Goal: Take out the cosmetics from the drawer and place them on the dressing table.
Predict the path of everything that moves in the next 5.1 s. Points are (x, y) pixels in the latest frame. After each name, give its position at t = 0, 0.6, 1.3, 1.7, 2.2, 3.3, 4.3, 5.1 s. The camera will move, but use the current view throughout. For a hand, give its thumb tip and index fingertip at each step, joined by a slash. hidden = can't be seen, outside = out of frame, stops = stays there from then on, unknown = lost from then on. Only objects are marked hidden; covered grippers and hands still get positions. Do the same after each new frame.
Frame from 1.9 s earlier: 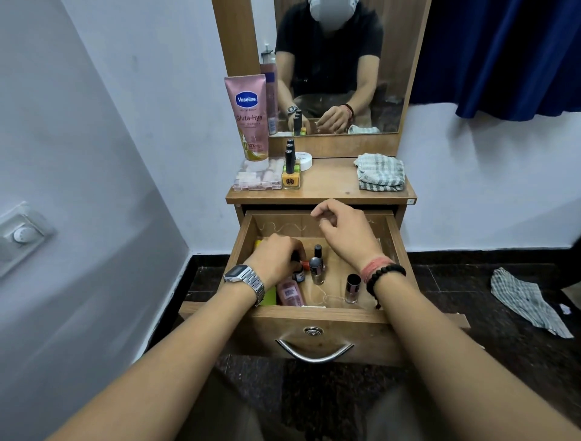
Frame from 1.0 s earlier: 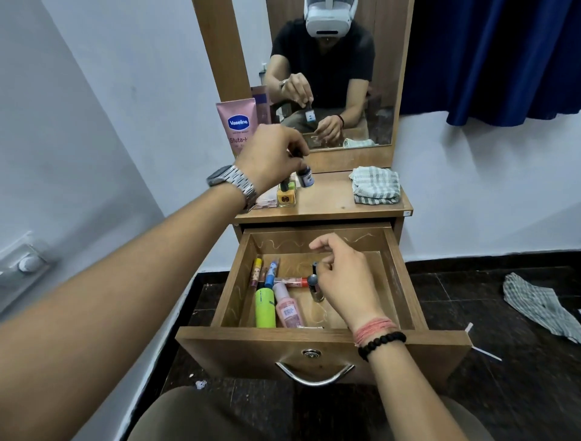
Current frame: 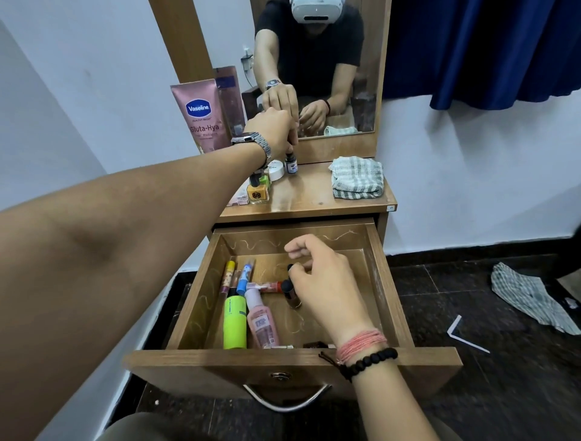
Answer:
dark brown nail polish with slim black cap: (291, 270) (291, 270) (291, 270) (291, 270) (289, 269) (284, 173) (277, 173) (277, 173)
left hand: (291, 147)/(296, 143) (294, 132)/(302, 133) (284, 263)/(292, 257) (283, 259)/(304, 256) (296, 264)/(298, 260) (286, 146)/(290, 147) (288, 137)/(289, 132) (246, 262)/(246, 262)
right hand: (299, 265)/(284, 250) (310, 260)/(296, 248) (325, 259)/(316, 247) (324, 258)/(314, 246) (324, 260)/(313, 247) (326, 256)/(316, 244) (329, 259)/(316, 247) (322, 271)/(309, 261)

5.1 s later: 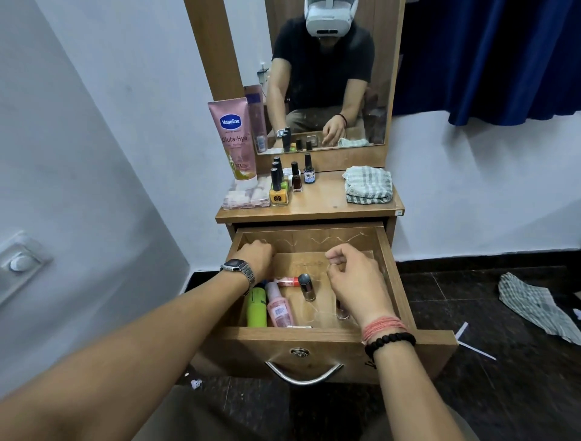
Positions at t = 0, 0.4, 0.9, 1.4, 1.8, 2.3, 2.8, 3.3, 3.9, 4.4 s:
blue lip balm tube: hidden (279, 258) (274, 232) (232, 195) (231, 194) (229, 196) (226, 205) stops
left hand: (266, 259)/(266, 259) (277, 255)/(272, 249) (276, 225)/(275, 214) (237, 192)/(232, 182) (240, 205)/(229, 185) (240, 207)/(225, 185) (241, 204)/(219, 186) (264, 241)/(264, 243) (253, 271)/(258, 263) (251, 272)/(254, 264)

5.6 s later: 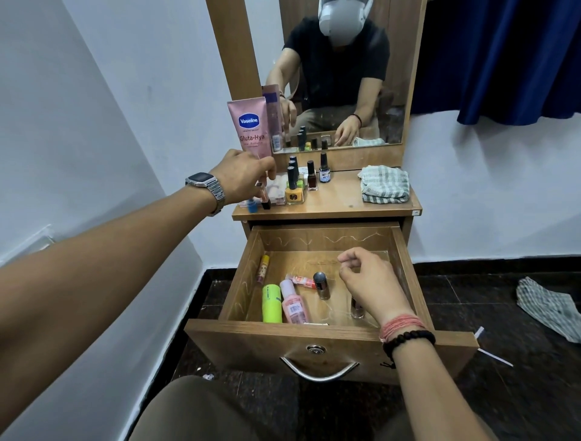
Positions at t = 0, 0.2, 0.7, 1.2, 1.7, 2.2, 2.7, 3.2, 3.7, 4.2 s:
wide gold and black lipstick: (321, 286) (321, 286) (321, 286) (321, 286) (320, 288) (321, 258) (320, 257) (319, 235) (278, 189) (278, 198)
left hand: (267, 188)/(271, 171) (261, 184)/(269, 169) (263, 187)/(271, 174) (302, 186)/(299, 183) (318, 289)/(330, 274) (326, 268)/(329, 254) (323, 268)/(327, 250) (324, 250)/(320, 233) (287, 191)/(282, 174) (282, 189)/(280, 177)
right hand: (346, 266)/(338, 260) (346, 266)/(337, 260) (347, 266)/(338, 260) (349, 267)/(339, 260) (350, 267)/(340, 260) (336, 274)/(334, 262) (334, 264)/(334, 251) (344, 245)/(341, 232) (346, 251)/(340, 239) (348, 250)/(340, 239)

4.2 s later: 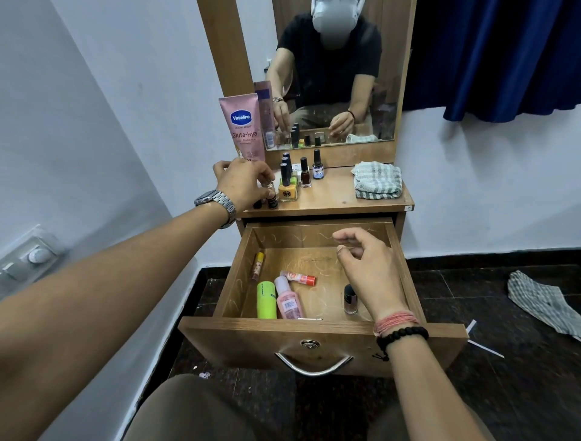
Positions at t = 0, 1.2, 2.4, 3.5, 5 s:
yellow lip balm tube: (258, 265) (258, 265) hidden (325, 246) (298, 208)
left hand: (276, 186)/(273, 174) (282, 184)/(278, 186) (262, 269)/(269, 252) (313, 265)/(317, 261) (298, 201)/(298, 193)
right hand: (341, 246)/(334, 236) (342, 248)/(334, 235) (338, 256)/(330, 242) (318, 254)/(318, 244) (323, 260)/(321, 246)

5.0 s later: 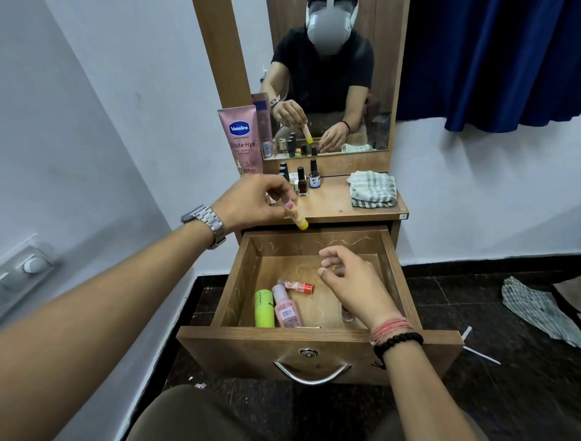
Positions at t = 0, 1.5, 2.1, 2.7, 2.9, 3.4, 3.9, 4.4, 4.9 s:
yellow lip balm tube: (296, 216) (278, 200) stops
red and pink lip balm tube: (299, 286) (299, 286) (299, 286) (299, 286) (296, 280) (289, 264) (296, 195) (292, 197) (289, 200)
left hand: (296, 210)/(296, 202) (279, 188)/(280, 147) (292, 182)/(292, 159) (285, 264)/(289, 260) (277, 266)/(281, 262) (270, 261)/(273, 257) stops
right hand: (321, 268)/(319, 254) (322, 267)/(323, 249) (321, 270)/(320, 254) (293, 282)/(288, 268) (287, 281)/(285, 268) (291, 271)/(288, 261) (296, 198)/(307, 178) (293, 208)/(299, 187) (287, 211)/(300, 184)

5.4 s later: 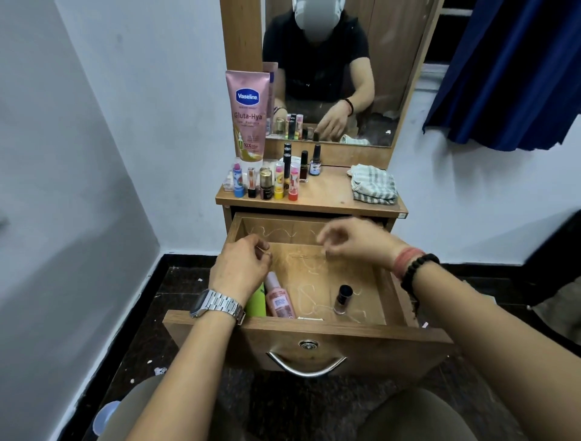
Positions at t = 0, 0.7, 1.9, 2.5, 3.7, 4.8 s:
mauve nail polish with wide black cap: (342, 299) (338, 253) (316, 170) (306, 173) stops
dark nail polish with white cap: hidden hidden hidden (321, 320) hidden (327, 207)
left hand: (269, 250)/(269, 246) (316, 263)/(318, 252) (304, 247)/(307, 233) (289, 246)/(293, 235) (263, 240)/(270, 235) (267, 245)/(273, 239)
right hand: (322, 251)/(318, 244) (319, 267)/(323, 254) (311, 178)/(318, 158) (300, 185)/(315, 162) (334, 317)/(319, 323) (327, 207)/(330, 207)

